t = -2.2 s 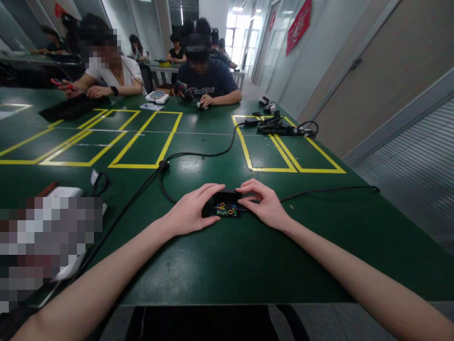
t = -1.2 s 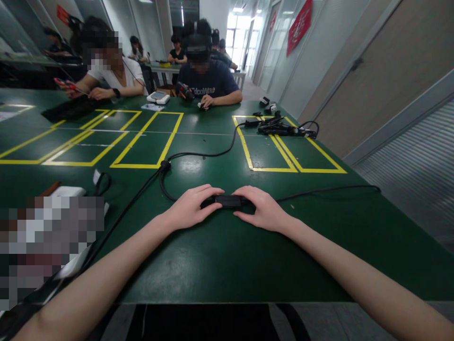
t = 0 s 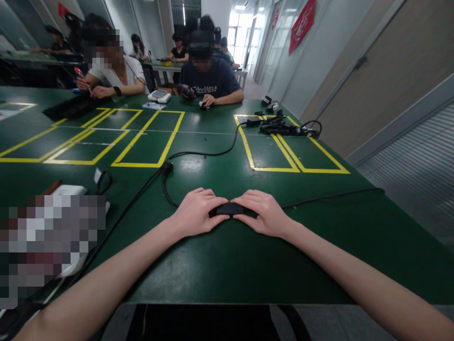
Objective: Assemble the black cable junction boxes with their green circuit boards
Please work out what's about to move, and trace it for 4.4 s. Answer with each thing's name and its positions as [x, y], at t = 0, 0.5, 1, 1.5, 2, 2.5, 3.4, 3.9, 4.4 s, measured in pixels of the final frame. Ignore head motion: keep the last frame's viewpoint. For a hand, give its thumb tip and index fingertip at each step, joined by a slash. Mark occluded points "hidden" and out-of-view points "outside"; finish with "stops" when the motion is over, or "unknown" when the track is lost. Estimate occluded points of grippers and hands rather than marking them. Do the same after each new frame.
black junction box lid: [231, 207] [229, 206] [229, 208] [236, 205] [235, 205] [235, 204] [355, 140] [326, 166] [329, 164]
black junction box base: [231, 214] [229, 214] [231, 214] [233, 213] [235, 213] [235, 211] [345, 146] [322, 170] [322, 169]
left hand: [228, 216]/[228, 204] [231, 220]/[234, 191] [227, 218]/[235, 194] [227, 212]/[235, 191] [235, 215]/[228, 202] [233, 213]/[229, 199] [227, 215]/[236, 208] [227, 218]/[230, 216] [224, 219]/[229, 218]
right hand: [234, 216]/[229, 206] [239, 212]/[230, 205] [237, 215]/[230, 208] [238, 215]/[236, 204] [239, 213]/[233, 203] [238, 213]/[235, 205] [342, 149]/[359, 151] [323, 170]/[329, 167] [327, 169]/[333, 169]

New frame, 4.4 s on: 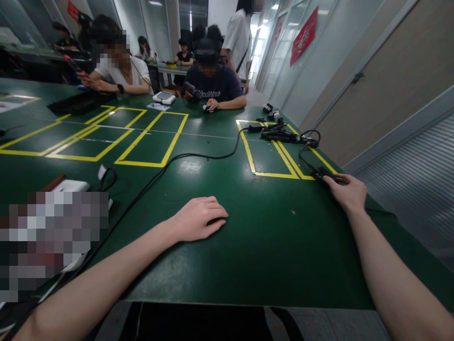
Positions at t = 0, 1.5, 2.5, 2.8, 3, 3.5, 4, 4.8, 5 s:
black junction box lid: [326, 172] [311, 174] [275, 185] [260, 189] [237, 196] [232, 191] stops
black junction box base: [319, 177] [302, 179] [240, 241] [240, 241] [239, 243] [235, 239] [230, 230] [229, 222] [227, 221]
green circuit board with black power cable: hidden [309, 176] [234, 219] [234, 217] [234, 217] [230, 217] [228, 214] [228, 208] [227, 207]
left hand: [225, 221]/[229, 220] [225, 222]/[227, 223] [234, 245]/[236, 206] [232, 243]/[237, 203] [231, 242]/[236, 200] [224, 228]/[231, 198] [218, 223]/[232, 203] [219, 211]/[226, 196] [215, 208]/[216, 201]
right hand: [325, 177]/[330, 177] [304, 179]/[310, 176] [239, 224]/[230, 213] [238, 221]/[230, 210] [238, 223]/[230, 210] [237, 230]/[230, 212] [237, 239]/[240, 228] [250, 210]/[248, 210] [249, 209]/[248, 210]

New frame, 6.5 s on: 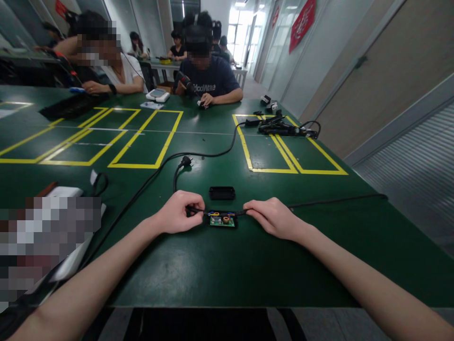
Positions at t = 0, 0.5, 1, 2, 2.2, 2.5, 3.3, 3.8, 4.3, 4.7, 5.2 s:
black junction box lid: [222, 193] [222, 193] [222, 193] [222, 193] [222, 193] [222, 193] [225, 200] [226, 199] [226, 199] [227, 203] [227, 208]
left hand: [200, 213]/[198, 218] [203, 214]/[201, 217] [205, 213]/[203, 216] [208, 213]/[206, 217] [208, 212]/[207, 216] [209, 210]/[207, 216] [217, 224]/[219, 206] [218, 224]/[219, 208] [219, 223]/[217, 209] [219, 223]/[215, 212] [220, 222]/[211, 217]
right hand: [247, 210]/[242, 212] [245, 209]/[241, 212] [245, 212]/[244, 211] [239, 220]/[245, 218] [239, 220]/[243, 218] [238, 219]/[243, 216] [240, 204]/[233, 204] [240, 205]/[236, 207] [241, 205]/[237, 205] [240, 206]/[231, 198] [240, 207]/[233, 206]

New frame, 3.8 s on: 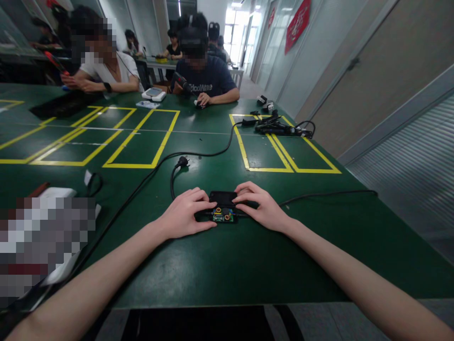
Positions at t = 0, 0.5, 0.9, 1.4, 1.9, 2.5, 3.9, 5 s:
black junction box lid: [223, 198] [223, 198] [224, 201] [224, 205] [222, 208] [224, 208] [227, 213] [233, 212]
black junction box base: [223, 219] [224, 219] [224, 218] [225, 220] [224, 220] [225, 216] [227, 220] [233, 219]
left hand: [215, 223]/[216, 207] [216, 222]/[214, 209] [216, 223]/[212, 212] [217, 222]/[208, 216] [216, 222]/[204, 215] [215, 218]/[215, 209] [226, 221]/[224, 208] [224, 216]/[225, 207]
right hand: [237, 205]/[233, 206] [238, 204]/[233, 204] [237, 205]/[228, 197] [237, 206]/[230, 205] [235, 215]/[232, 213] [233, 219]/[229, 211] [225, 222]/[228, 213] [230, 226]/[231, 210]

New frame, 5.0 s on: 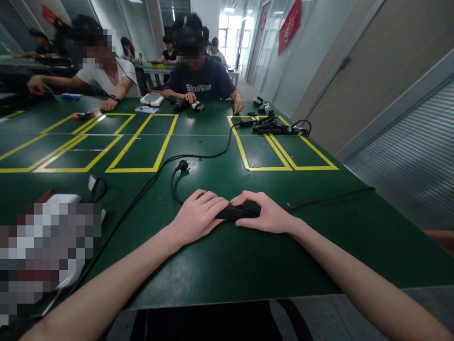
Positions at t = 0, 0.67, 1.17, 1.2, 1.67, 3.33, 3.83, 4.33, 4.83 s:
black junction box lid: [236, 211] [244, 185] [358, 131] [361, 133] hidden [321, 165] [330, 164] [298, 167] [226, 202]
black junction box base: [236, 219] [242, 192] [355, 136] [358, 138] hidden [315, 173] [318, 171] [289, 173] [232, 231]
green circuit board with black power cable: hidden hidden hidden hidden hidden [318, 170] [331, 166] [296, 170] [233, 216]
left hand: [226, 215]/[228, 207] [215, 206]/[224, 185] [220, 215]/[227, 207] [220, 215]/[227, 207] [220, 215]/[226, 208] [219, 217]/[225, 213] [220, 217]/[224, 215] [220, 218]/[224, 216] [225, 228]/[229, 208]
right hand: [233, 225]/[233, 210] [249, 199]/[248, 189] [339, 136]/[363, 141] [341, 138]/[366, 143] unknown

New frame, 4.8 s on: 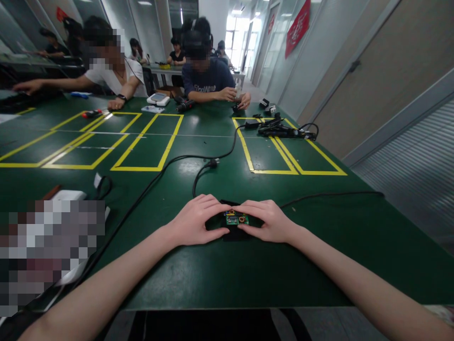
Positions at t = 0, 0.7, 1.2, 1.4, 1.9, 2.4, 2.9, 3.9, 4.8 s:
black junction box lid: [230, 204] [228, 197] [222, 194] stops
black junction box base: [235, 234] [236, 231] [232, 229] [228, 226] [226, 226] [226, 226] [226, 226] [226, 217] [227, 217]
green circuit board with black power cable: [236, 219] [234, 215] [229, 212] [225, 211] [225, 208] [224, 208] [224, 208] [226, 213] [227, 214]
left hand: [229, 230]/[232, 210] [225, 227]/[228, 196] [220, 220]/[221, 193] [214, 219]/[221, 194] [214, 220]/[221, 194] [212, 209]/[219, 191] [209, 207]/[206, 210] [206, 214]/[205, 217] [208, 214]/[206, 218]
right hand: [239, 225]/[229, 211] [248, 207]/[243, 199] [246, 211]/[249, 213] [244, 211]/[245, 213] [244, 208]/[245, 210] [244, 208]/[243, 211] [243, 208]/[243, 209] [245, 213]/[240, 211] [242, 219]/[243, 218]

